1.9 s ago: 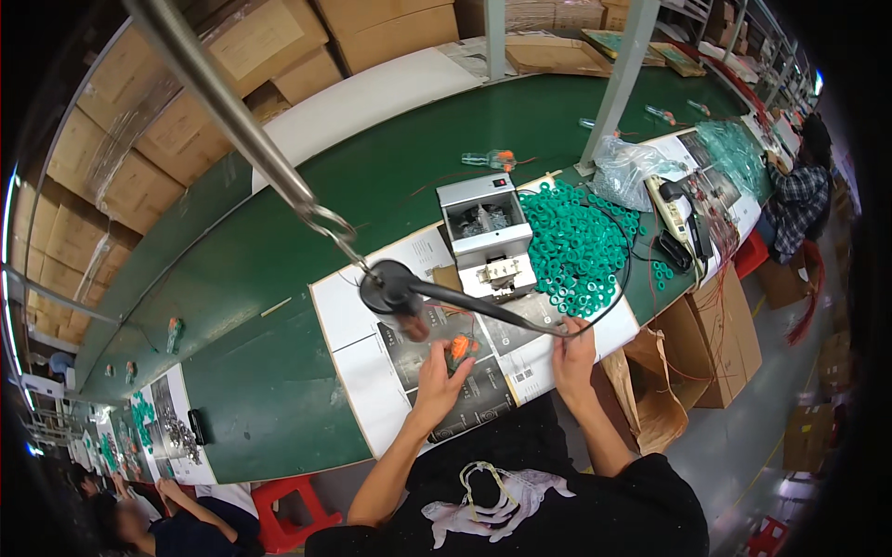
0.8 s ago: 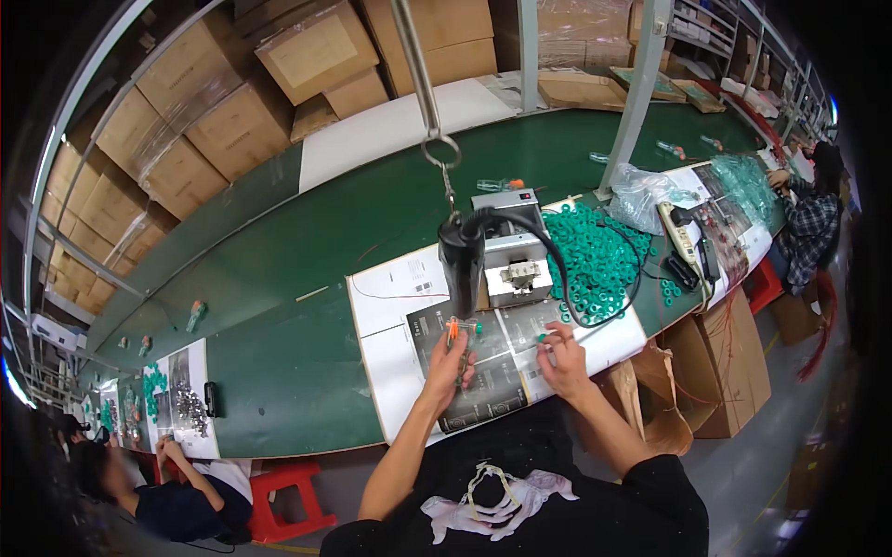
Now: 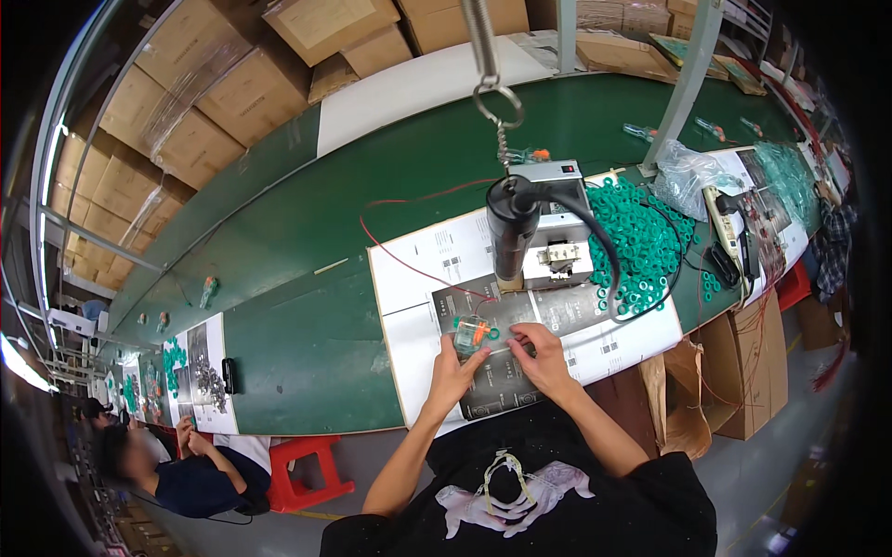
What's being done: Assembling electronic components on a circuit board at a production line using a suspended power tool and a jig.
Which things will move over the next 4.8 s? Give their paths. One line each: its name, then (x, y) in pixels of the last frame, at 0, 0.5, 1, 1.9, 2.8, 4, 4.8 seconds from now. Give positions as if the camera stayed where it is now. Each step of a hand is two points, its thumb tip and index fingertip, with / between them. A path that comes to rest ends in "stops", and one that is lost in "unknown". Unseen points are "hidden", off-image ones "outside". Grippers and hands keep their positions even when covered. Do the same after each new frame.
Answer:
black suspended electric screwdriver: (511, 227) (511, 227) (511, 227) (511, 227) (548, 265) (604, 221) (519, 306)
clear teal and orange device with red wire: (471, 334) (492, 334) (489, 335) (243, 257) stops
clear teal and orange device with red wire: (527, 155) (527, 155) (527, 155) (527, 155) (527, 155) (473, 325) (504, 333)
left hand: (485, 352)/(468, 341) (494, 350)/(474, 340) (484, 346)/(471, 341) (367, 264)/(368, 245) (441, 92)/(407, 68) (463, 342)/(454, 322) (489, 352)/(479, 329)
right hand: (513, 343)/(515, 329) (515, 343)/(517, 333) (520, 342)/(522, 333) (550, 343)/(553, 320) (528, 328)/(577, 273) (569, 217)/(579, 195) (492, 312)/(506, 273)

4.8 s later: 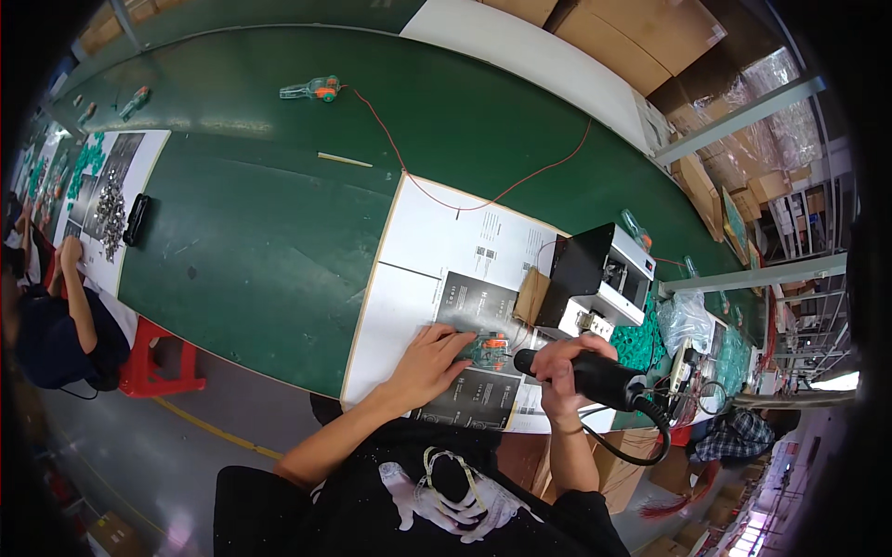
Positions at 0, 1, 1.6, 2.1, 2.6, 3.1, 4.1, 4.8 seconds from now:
black suspended electric screwdriver: (583, 375) (564, 369) (663, 348) (577, 380) (550, 377) (675, 360) (523, 371) (538, 387)
left hand: (468, 363)/(472, 335) (456, 366)/(455, 339) (464, 369)/(465, 344) (472, 368)/(472, 343) (471, 367)/(468, 342) (470, 366)/(468, 341) (470, 367)/(473, 340) (471, 372)/(478, 361)
right hand: (557, 366)/(585, 334) (523, 357)/(547, 351) (645, 329)/(664, 319) (542, 368)/(575, 345) (507, 363)/(531, 356) (658, 335)/(680, 325) (504, 357)/(536, 336) (542, 380)/(570, 349)

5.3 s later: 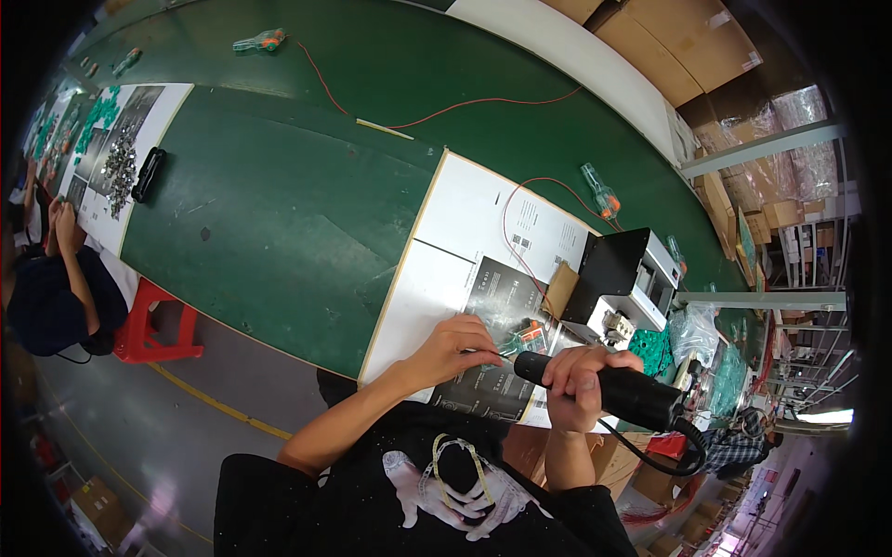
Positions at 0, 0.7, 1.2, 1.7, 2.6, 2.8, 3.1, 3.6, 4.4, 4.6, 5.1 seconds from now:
black suspended electric screwdriver: (602, 389) (620, 422) (604, 416) (576, 397) (684, 384) (685, 357) (673, 390) (680, 402) (639, 423) (639, 425) (642, 430)
clear teal and orange device with red wire: (523, 337) (523, 337) (516, 347) (519, 344) (536, 237) (532, 109) (573, 101) stops
clear teal and orange device with red wire: (601, 191) (601, 191) (601, 191) (601, 191) (601, 191) (601, 191) (592, 172) (584, 158) (488, 337) stops
left hand: (495, 362)/(494, 356) (478, 345)/(494, 367) (500, 372)/(491, 344) (494, 371)/(490, 347) (456, 252)/(447, 235) (430, 131)/(416, 122) (526, 160)/(544, 152) (522, 162)/(538, 147) (512, 384)/(531, 360) (510, 391)/(524, 376) (519, 389)/(528, 376)
right hand: (586, 379)/(615, 351) (619, 421)/(651, 393) (581, 406)/(615, 390) (540, 390)/(573, 375) (678, 364)/(697, 355) (680, 337)/(698, 330) (661, 371)/(680, 357) (673, 387)/(697, 366) (614, 416)/(646, 390) (615, 421)/(646, 393) (626, 431)/(656, 398)

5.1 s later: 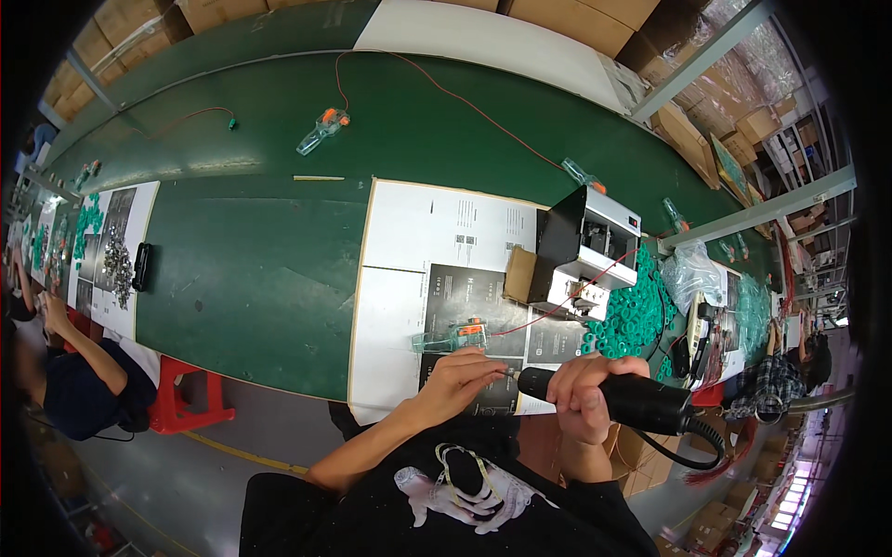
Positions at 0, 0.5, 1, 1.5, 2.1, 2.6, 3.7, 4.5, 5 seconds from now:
black suspended electric screwdriver: (608, 397) (574, 369) (537, 356) (543, 338) (649, 309) (537, 342) (664, 318) (511, 346) (473, 358)
clear teal and orange device with red wire: (453, 337) (461, 337) (459, 337) (463, 335) (460, 320) (458, 323) (462, 324) (456, 321) (451, 318)
left hand: (498, 380)/(504, 366) (452, 353)/(446, 325) (450, 355)/(442, 330) (449, 351)/(439, 328) (447, 343)/(438, 317) (451, 348)/(442, 321) (450, 345)/(438, 322) (448, 349)/(443, 321) (443, 351)/(443, 323)
right hand: (586, 401)/(618, 359) (541, 361)/(574, 337) (496, 347)/(521, 325) (501, 329)/(524, 314) (630, 289)/(649, 270) (503, 331)/(531, 298) (648, 292)/(667, 278) (469, 344)/(495, 306) (426, 348)/(443, 330)

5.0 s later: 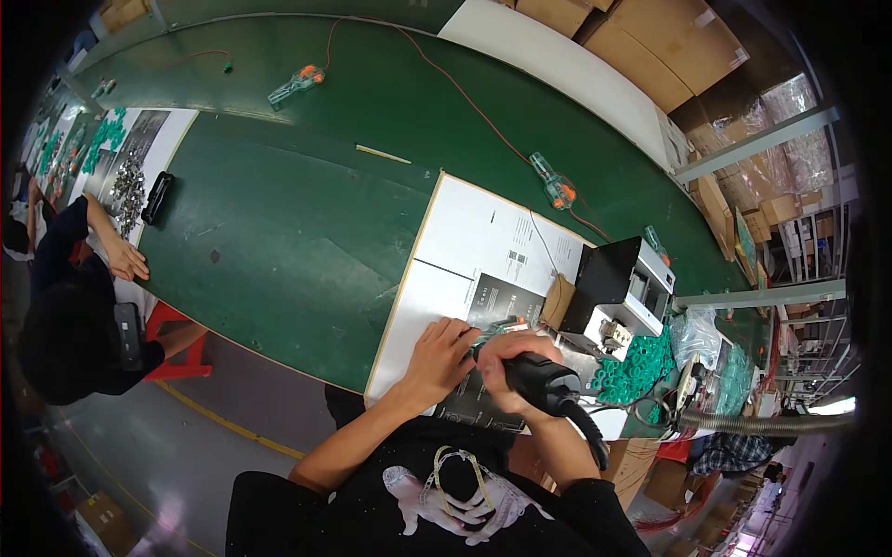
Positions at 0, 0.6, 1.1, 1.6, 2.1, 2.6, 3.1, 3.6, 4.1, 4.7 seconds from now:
black suspended electric screwdriver: (530, 377) (661, 391) (678, 360) (651, 410) (609, 365) (594, 358) (576, 354) (680, 362) (606, 384) (572, 377)
clear teal and orange device with red wire: (498, 331) (493, 210) (312, 65) stops
clear teal and orange device with red wire: (552, 181) (552, 181) (552, 181) (516, 258) (504, 337) (504, 335) (503, 335) (518, 355) (518, 350) (510, 351)
left hand: (471, 359)/(479, 332) (442, 228)/(438, 207) (480, 148)/(506, 135) (481, 263)/(490, 245) (480, 349)/(488, 327) (483, 350)/(489, 327) (472, 349)/(471, 324) (486, 368)/(487, 343) stops
right hand: (483, 359)/(509, 345) (671, 371)/(679, 350) (669, 337)/(685, 333) (631, 392)/(655, 377) (584, 347)/(612, 331) (565, 343)/(592, 327) (536, 335)/(560, 327) (677, 340)/(694, 332) (588, 368)/(614, 352) (532, 359)/(556, 349)

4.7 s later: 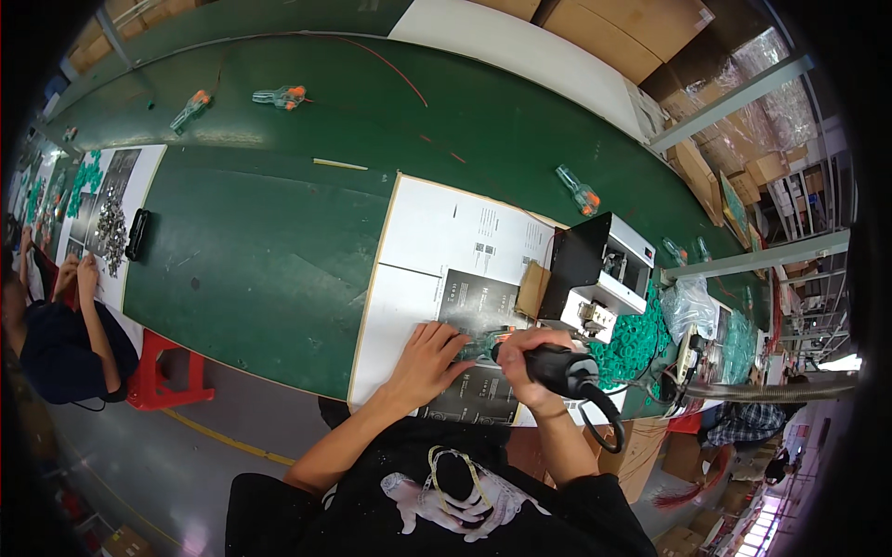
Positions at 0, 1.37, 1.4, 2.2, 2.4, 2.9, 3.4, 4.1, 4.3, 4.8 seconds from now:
black suspended electric screwdriver: (546, 366) (546, 369) (545, 368) (515, 364) (659, 354) (652, 370) (642, 391) (574, 371) (561, 370) (538, 377)
clear teal and orange device with red wire: (484, 345) (482, 345) (480, 344) (467, 350) (439, 228) (353, 114) stops
clear teal and orange device with red wire: (578, 191) (578, 191) (578, 191) (578, 191) (578, 191) (538, 168) (501, 249) (475, 352) stops
left hand: (471, 364)/(467, 339) (467, 366)/(467, 340) (467, 366)/(467, 340) (457, 357)/(461, 333) (406, 252)/(399, 230) (486, 173)/(505, 162) (449, 261)/(467, 234) (459, 368)/(464, 343) (457, 370)/(461, 345) (440, 370)/(437, 345)
right hand: (502, 352)/(526, 339) (513, 360)/(544, 334) (508, 359)/(538, 333) (485, 358)/(509, 337) (643, 332)/(665, 316) (636, 351)/(655, 341) (618, 380)/(641, 361) (540, 365)/(573, 343) (522, 361)/(550, 345) (501, 357)/(524, 350)

